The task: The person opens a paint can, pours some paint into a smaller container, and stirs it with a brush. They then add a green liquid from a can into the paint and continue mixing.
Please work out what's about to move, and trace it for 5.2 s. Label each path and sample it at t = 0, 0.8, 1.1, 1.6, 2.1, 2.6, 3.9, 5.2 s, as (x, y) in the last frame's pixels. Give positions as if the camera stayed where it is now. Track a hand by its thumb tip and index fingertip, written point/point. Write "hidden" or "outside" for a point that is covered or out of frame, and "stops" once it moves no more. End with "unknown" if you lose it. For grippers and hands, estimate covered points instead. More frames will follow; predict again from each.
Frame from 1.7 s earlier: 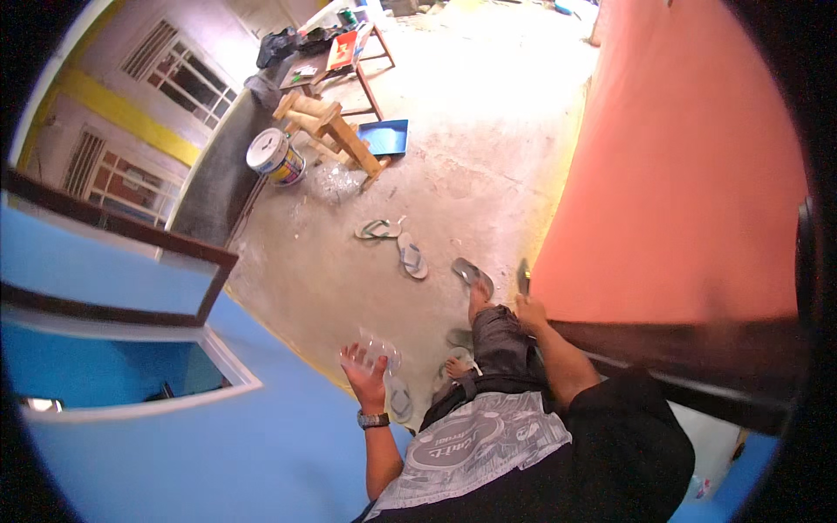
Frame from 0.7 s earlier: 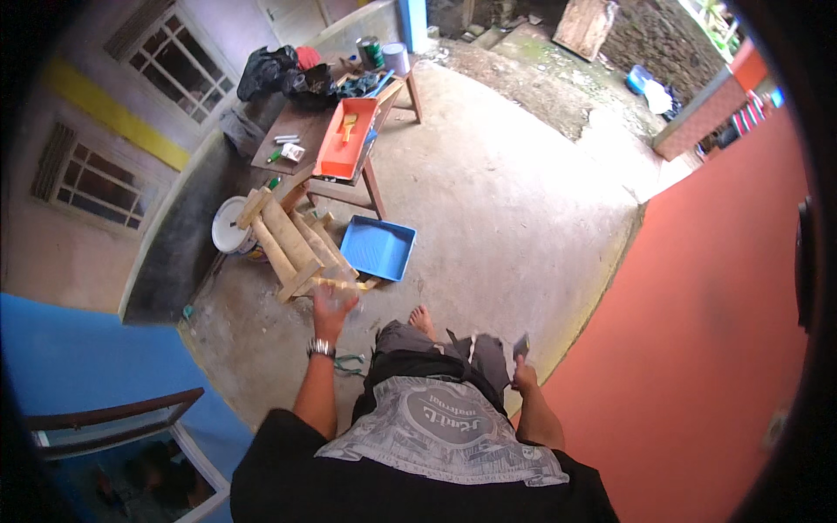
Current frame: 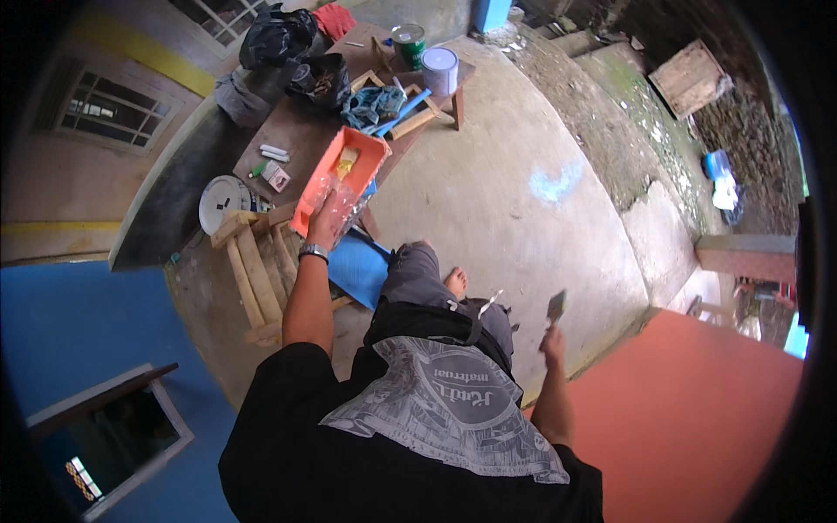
clear plastic cup: (333, 204) (338, 209) (327, 210) (323, 159) (423, 67) (423, 53) (389, 126) (443, 16)
wide paintbrush with dark bristles: (555, 315) (397, 152) (390, 151) (365, 165) stops
yellow paintbrush with red tip: (345, 163) (345, 163) (345, 163) (336, 121) (433, 67) outside (359, 60) (352, 64)
left hand: (340, 195)/(346, 194) (328, 204)/(335, 201) (313, 210)/(319, 207) (322, 166)/(319, 161) (434, 81)/(410, 70) (441, 81)/(404, 47) (418, 124)/(369, 136) (471, 24)/(437, 43)
right hand: (554, 328)/(548, 334) (424, 163)/(424, 157) (413, 154)/(406, 150) (393, 127)/(381, 111) (440, 75)/(430, 58) (472, 10)/(474, 4) (359, 63)/(356, 58) (454, 12)/(409, 14)

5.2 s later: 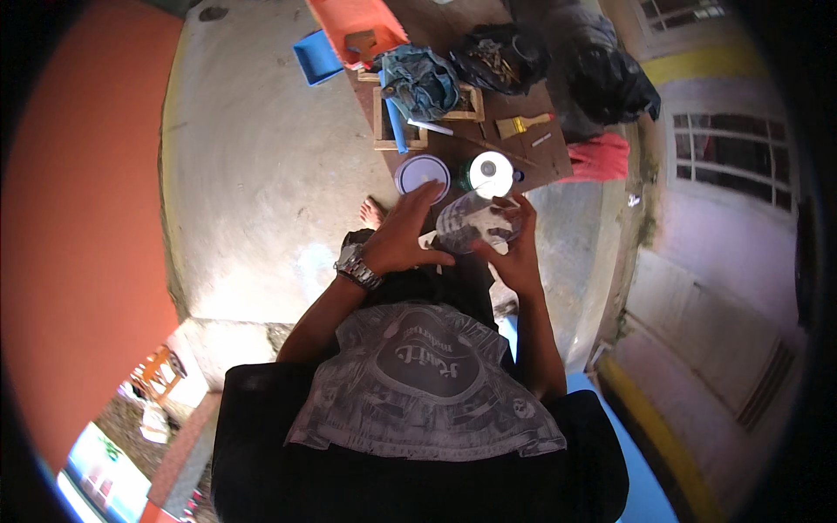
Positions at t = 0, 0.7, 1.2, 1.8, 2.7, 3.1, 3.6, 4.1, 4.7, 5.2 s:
clear plastic cup: (476, 222) (449, 136) (443, 134) (446, 144) stops
lavender paint can: (422, 182) (422, 182) (422, 182) (422, 182) (422, 178) (419, 177) (423, 178) (404, 180) (365, 177) (427, 200)
round lavender lid: (422, 178) (422, 178) (422, 178) (422, 178) (421, 178) (416, 193) (439, 198) (467, 212) (431, 197) hidden
left hand: (448, 256)/(440, 183) (439, 248)/(389, 227) (439, 239)/(394, 225) (443, 221)/(399, 207) (445, 194)/(395, 167) (444, 193)/(396, 168) (436, 198)/(410, 155) (414, 208)/(389, 160) (382, 211)/(346, 155) (426, 241)/(411, 164)
right hand: (474, 242)/(516, 191) (447, 140)/(460, 97) (447, 146)/(449, 97) (450, 158)/(444, 114) (428, 150)/(433, 145) (432, 172)/(435, 166) (466, 215)/(466, 207) (482, 246)/(485, 238) (429, 225)/(434, 224) (403, 238)/(454, 194)

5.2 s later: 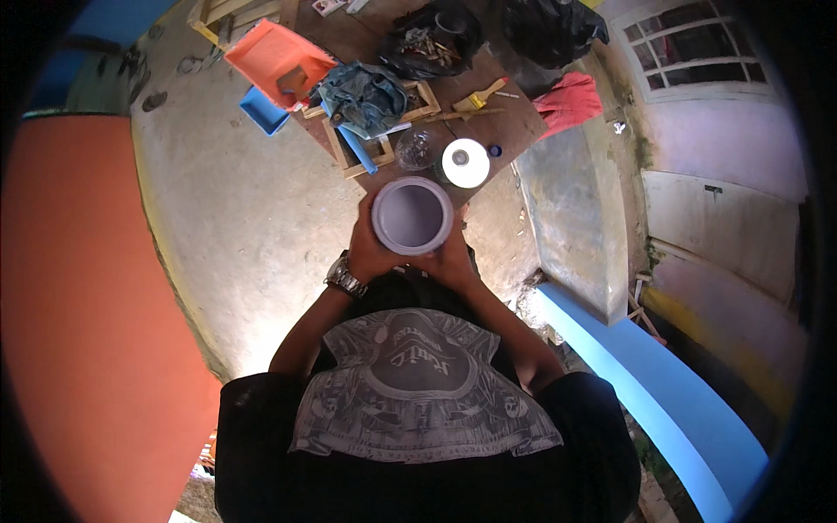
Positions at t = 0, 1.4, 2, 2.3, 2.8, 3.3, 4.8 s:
lavender paint can: (412, 216) (458, 189) (365, 200) (354, 209) (372, 215) (392, 206) (390, 200)
green and white thinner can: (464, 163) (464, 163) (464, 163) (464, 163) (465, 168) (479, 176) (475, 174)
left hand: (426, 256)/(383, 186) (449, 258)/(432, 155) (390, 240)/(353, 189) (383, 230)/(334, 201) (398, 235)/(349, 210) (416, 227)/(371, 194) (414, 220)/(376, 225)
right hand: (404, 259)/(438, 197) (430, 253)/(550, 178) (481, 210)/(496, 190) (461, 207)/(483, 178) (449, 192)/(476, 154) (469, 202)/(505, 156) (480, 182)/(483, 140)

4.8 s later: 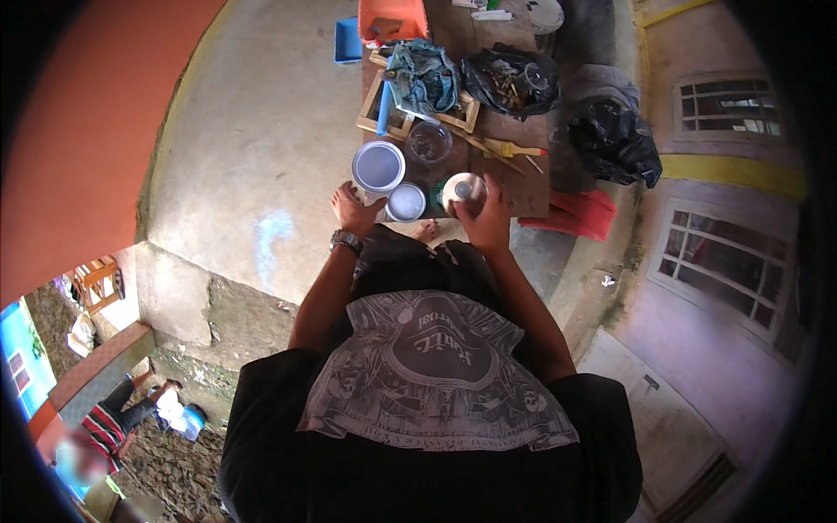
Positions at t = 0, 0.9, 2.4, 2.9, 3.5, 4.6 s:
green and white thinner can: (459, 195) (453, 198) (386, 199) (377, 196) (380, 196) (388, 202)
left hand: (384, 202)/(352, 183) (398, 194)/(365, 158) (465, 224)/(443, 186) (454, 208)/(451, 182) (453, 205)/(457, 182) (456, 209)/(472, 198)
right hand: (459, 207)/(488, 176) (451, 222)/(475, 192) (423, 212)/(450, 160) (412, 203)/(442, 151) (413, 201)/(448, 144) (424, 195)/(458, 147)

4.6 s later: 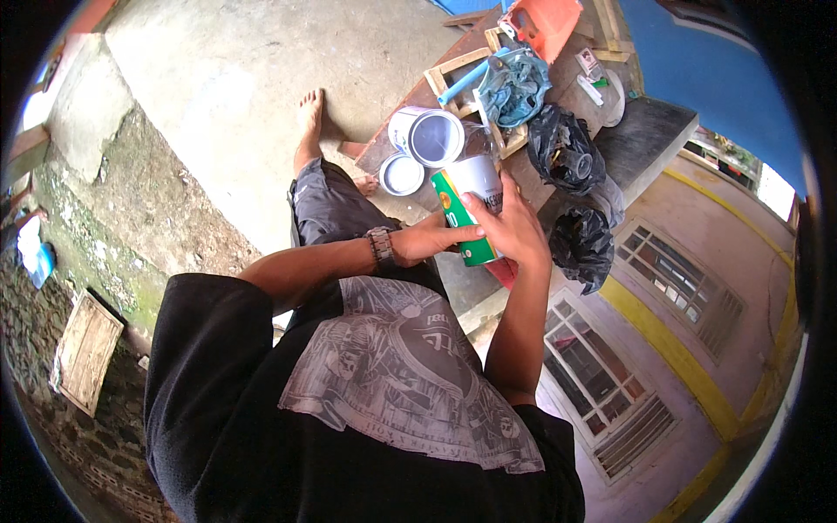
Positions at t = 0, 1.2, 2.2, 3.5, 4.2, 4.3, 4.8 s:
green and white thinner can: (472, 208) (474, 188) (451, 204) (439, 197) (437, 196) (438, 196) (445, 201)
left hand: (481, 230)/(483, 220) (483, 209)/(487, 203) (463, 192)/(457, 203) (456, 193)/(452, 199) (454, 192)/(450, 199) (454, 192)/(452, 198) (464, 201)/(460, 201)
right hand: (466, 199)/(509, 174) (469, 235)/(520, 200) (429, 240)/(479, 234) (413, 236)/(467, 230) (413, 234)/(468, 229) (414, 234)/(469, 229) (429, 238)/(475, 232)

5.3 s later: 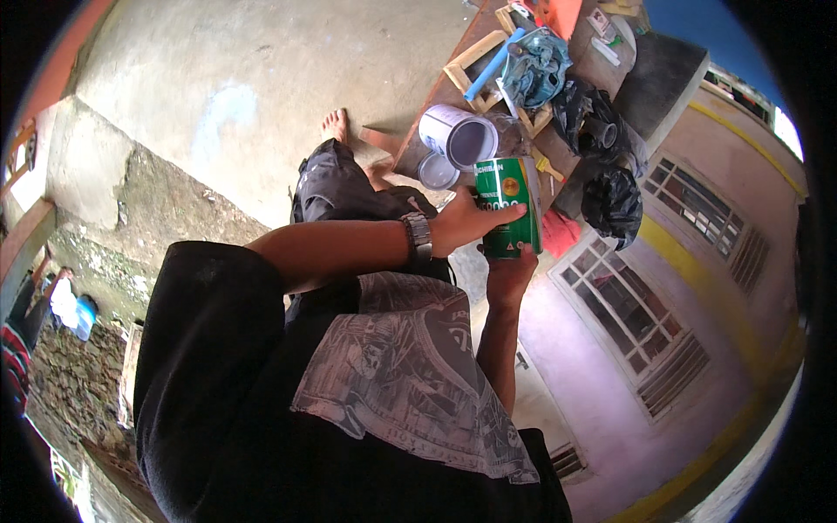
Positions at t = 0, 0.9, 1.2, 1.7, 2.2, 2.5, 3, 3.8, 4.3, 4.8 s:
green and white thinner can: (507, 207) (507, 204) (506, 206) (507, 207) (504, 207) (497, 204) (486, 205) (466, 197) (414, 185) (410, 203)
left hand: (519, 208)/(508, 197) (525, 198)/(520, 195) (525, 200)/(520, 198) (527, 200)/(521, 203) (519, 197)/(517, 201) (519, 203)/(514, 196) (508, 216)/(498, 198) (457, 238)/(458, 166) (429, 232)/(403, 172) (436, 240)/(398, 185)
right hand: (527, 244)/(520, 218) (526, 236)/(533, 221) (527, 237)/(530, 226) (526, 235)/(532, 226) (518, 241)/(524, 227) (511, 239)/(514, 226) (497, 242)/(489, 213) (474, 218)/(466, 217) (500, 184)/(500, 188) (492, 197)/(498, 196)

